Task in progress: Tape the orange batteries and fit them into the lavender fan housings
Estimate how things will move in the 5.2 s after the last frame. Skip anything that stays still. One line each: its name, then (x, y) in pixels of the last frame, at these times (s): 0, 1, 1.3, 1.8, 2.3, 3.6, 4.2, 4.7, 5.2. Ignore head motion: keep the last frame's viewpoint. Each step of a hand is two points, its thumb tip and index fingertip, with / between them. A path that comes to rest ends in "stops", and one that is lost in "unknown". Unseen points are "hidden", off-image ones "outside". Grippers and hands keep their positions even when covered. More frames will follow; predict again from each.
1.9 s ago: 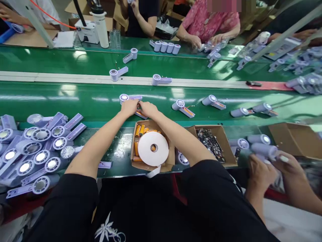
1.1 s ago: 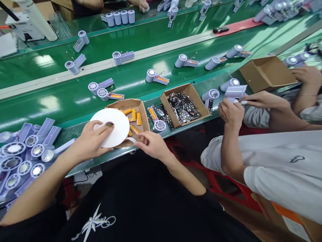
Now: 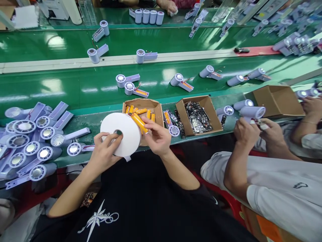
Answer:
white tape roll: (120, 134) (140, 130) (140, 130) (140, 130) (140, 130) (114, 136) (132, 138) (129, 134) (129, 134)
lavender fan housing: (126, 80) (139, 73) (126, 78) (113, 89) (119, 87) (125, 86) stops
lavender fan housing: (78, 149) (78, 149) (78, 149) (78, 149) (78, 149) (78, 149) (78, 149) (77, 151) (109, 93)
orange battery: (140, 123) (180, 93) (153, 85) (121, 86) (125, 90) (133, 90) stops
orange battery: hidden hidden hidden hidden hidden (148, 121) (179, 111) (185, 138) (129, 87)
left hand: (118, 149)/(124, 137) (132, 88)/(133, 81) (118, 92)/(122, 88) (115, 86)/(115, 87) (127, 92)/(128, 89) (115, 150)/(119, 138) (132, 152)/(133, 135) (82, 153)/(86, 143) (105, 98)/(110, 95)
right hand: (144, 133)/(143, 127) (173, 97)/(183, 83) (152, 90)/(156, 79) (121, 90)/(119, 86) (129, 95)/(126, 88) (143, 125)/(140, 120) (174, 110)/(172, 110) (183, 136)/(181, 130) (127, 85)/(128, 82)

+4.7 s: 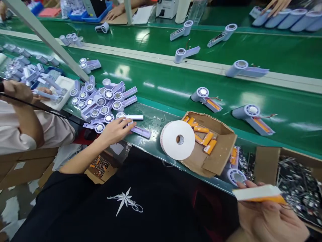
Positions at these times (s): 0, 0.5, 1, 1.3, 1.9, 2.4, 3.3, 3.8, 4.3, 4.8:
lavender fan housing: (136, 129) (176, 94) (182, 97) (183, 97) (190, 101) (195, 101) (202, 110) (203, 97) (222, 99) (222, 99)
lavender fan housing: (128, 117) (128, 117) (128, 117) (128, 117) (128, 117) (128, 117) (128, 117) (128, 117) (121, 118) (144, 117)
lavender fan housing: (95, 127) (95, 127) (95, 127) (95, 127) (95, 127) (95, 127) (95, 127) (95, 127) (100, 129) (138, 132)
orange battery: (262, 198) (209, 101) (186, 94) (192, 98) (190, 100) (199, 103) (204, 110) (209, 105) (230, 106) (230, 106)
left hand: (129, 130)/(135, 125) (167, 94)/(173, 93) (174, 96)/(177, 95) (181, 92)/(181, 94) (187, 98)/(187, 97) (194, 96)/(192, 98) (205, 100)/(205, 99) (188, 105)/(188, 104) (102, 133)/(102, 126) (142, 133)/(149, 127)
right hand: (262, 193)/(261, 183) (211, 92)/(213, 88) (185, 94)/(184, 90) (187, 98)/(188, 95) (187, 100)/(187, 102) (198, 103)/(193, 101) (201, 106)/(199, 109) (205, 103)/(204, 105) (128, 122)/(123, 114) (145, 115)/(143, 113)

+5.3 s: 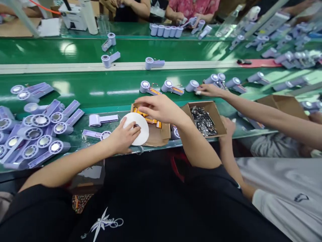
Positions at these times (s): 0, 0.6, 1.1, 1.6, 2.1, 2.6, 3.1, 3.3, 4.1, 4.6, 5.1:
white tape roll: (136, 128) (112, 128) (119, 127) (125, 124) (129, 123) (130, 116) (130, 116) (130, 116) (130, 116) (130, 118) (107, 117)
lavender fan housing: (102, 120) (102, 120) (102, 120) (102, 120) (102, 120) (106, 117) (112, 96) (130, 92) (129, 92) (139, 89) (139, 89)
orange battery: hidden hidden (157, 118) (152, 124) (187, 125) (183, 135) (177, 131) (174, 105) (132, 95) (142, 93) (142, 93)
left hand: (128, 149)/(140, 136) (112, 144)/(114, 126) (113, 142)/(122, 127) (120, 139)/(130, 127) (124, 137)/(127, 124) (104, 127)/(106, 118) (110, 99)/(105, 99) (126, 97)/(123, 98) (130, 91)/(131, 93) (126, 128)/(128, 117) (117, 134)/(114, 120)
right hand: (139, 109)/(134, 106) (139, 147)/(141, 145) (149, 126)/(148, 117) (145, 133)/(146, 118) (181, 124)/(191, 113) (176, 138)/(184, 127) (170, 134)/(171, 121) (170, 107)/(173, 99) (131, 99)/(131, 96) (143, 124)/(145, 126) (139, 158)/(138, 153)

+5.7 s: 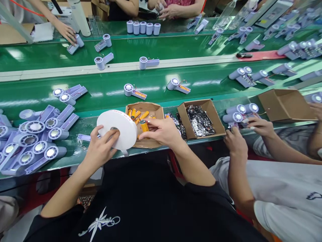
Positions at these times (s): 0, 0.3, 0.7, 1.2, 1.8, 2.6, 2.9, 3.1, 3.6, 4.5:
white tape roll: (117, 129) (120, 127) (142, 122) stops
lavender fan housing: (85, 138) (85, 138) (85, 138) (101, 138) (120, 92) (126, 95) (124, 96) (125, 96) (126, 93) (146, 89)
orange battery: (144, 127) (145, 128) (189, 110) (179, 136) (137, 83) (130, 87) (131, 88) (128, 89) (129, 95) (149, 94)
left hand: (112, 144)/(122, 133) (116, 145)/(124, 131) (134, 146)/(136, 123) (108, 150)/(101, 141) (116, 97)/(118, 97) (123, 99)/(126, 98) (125, 92)/(126, 93) (126, 88)/(127, 89) (128, 86)/(131, 86) (137, 127)/(141, 121)
right hand: (136, 135)/(143, 129) (137, 136)/(140, 126) (187, 109)/(193, 100) (175, 140)/(181, 129) (135, 93)/(136, 82) (129, 93)/(127, 84) (130, 94)/(128, 86) (129, 96)/(126, 88) (128, 101)/(129, 97) (145, 143)/(146, 137)

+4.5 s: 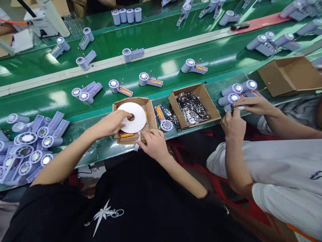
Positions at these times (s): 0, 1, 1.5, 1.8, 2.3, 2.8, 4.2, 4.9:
white tape roll: (132, 117) (103, 134) (106, 128) (109, 137) (126, 124) (135, 124) stops
lavender fan housing: (90, 94) (90, 94) (90, 94) (90, 94) (90, 94) (110, 86) (123, 95) (125, 93)
orange battery: hidden (123, 118) (115, 128) (137, 118) (146, 103) (159, 95) (122, 88) (127, 91)
left hand: (126, 124)/(130, 118) (101, 148)/(107, 136) (101, 143)/(112, 132) (110, 149)/(112, 135) (127, 138)/(134, 128) (118, 95)/(116, 92) (122, 90)/(124, 91) (128, 89)/(130, 88)
right hand: (136, 139)/(138, 133) (125, 121)/(131, 110) (124, 136)/(124, 128) (137, 115)/(137, 109) (156, 102)/(159, 97) (172, 97)/(173, 87) (129, 91)/(126, 90) (126, 101)/(130, 100)

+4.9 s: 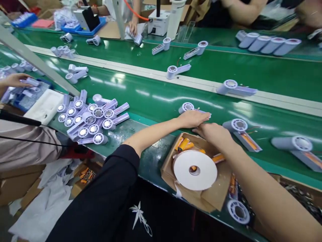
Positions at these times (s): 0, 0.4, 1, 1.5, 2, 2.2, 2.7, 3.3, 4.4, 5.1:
white tape roll: (195, 171) (195, 171) (200, 169) (189, 148) (163, 146) (163, 149) (161, 153) (189, 168) (188, 175) (188, 175)
lavender fan housing: (205, 125) (209, 127) (262, 152) stops
lavender fan housing: (190, 109) (190, 109) (190, 109) (190, 109) (190, 109) (190, 109) (190, 109) (190, 109) (189, 116) (197, 119)
orange battery: (216, 128) (214, 130) (306, 186) (306, 186) (306, 186) (306, 186) (306, 186) (306, 186) hidden hidden
orange battery: hidden hidden hidden hidden hidden (198, 160) (204, 180) outside (200, 116) (201, 117)
left hand: (208, 120)/(209, 118) (212, 117)/(209, 117) (179, 166)/(192, 172) (167, 155)/(186, 155) (159, 166)/(166, 155) (159, 171)/(164, 157) (149, 164)/(170, 167) (180, 182)/(200, 179) (195, 109)/(192, 110) (200, 111)/(200, 112)
right hand: (191, 127)/(198, 131) (209, 130)/(211, 129) (263, 211)/(250, 209) (215, 193)/(207, 188) (173, 195)/(172, 195) (199, 164)/(192, 159) (213, 181)/(205, 161) outside (197, 119)/(198, 113) (198, 119)/(197, 117)

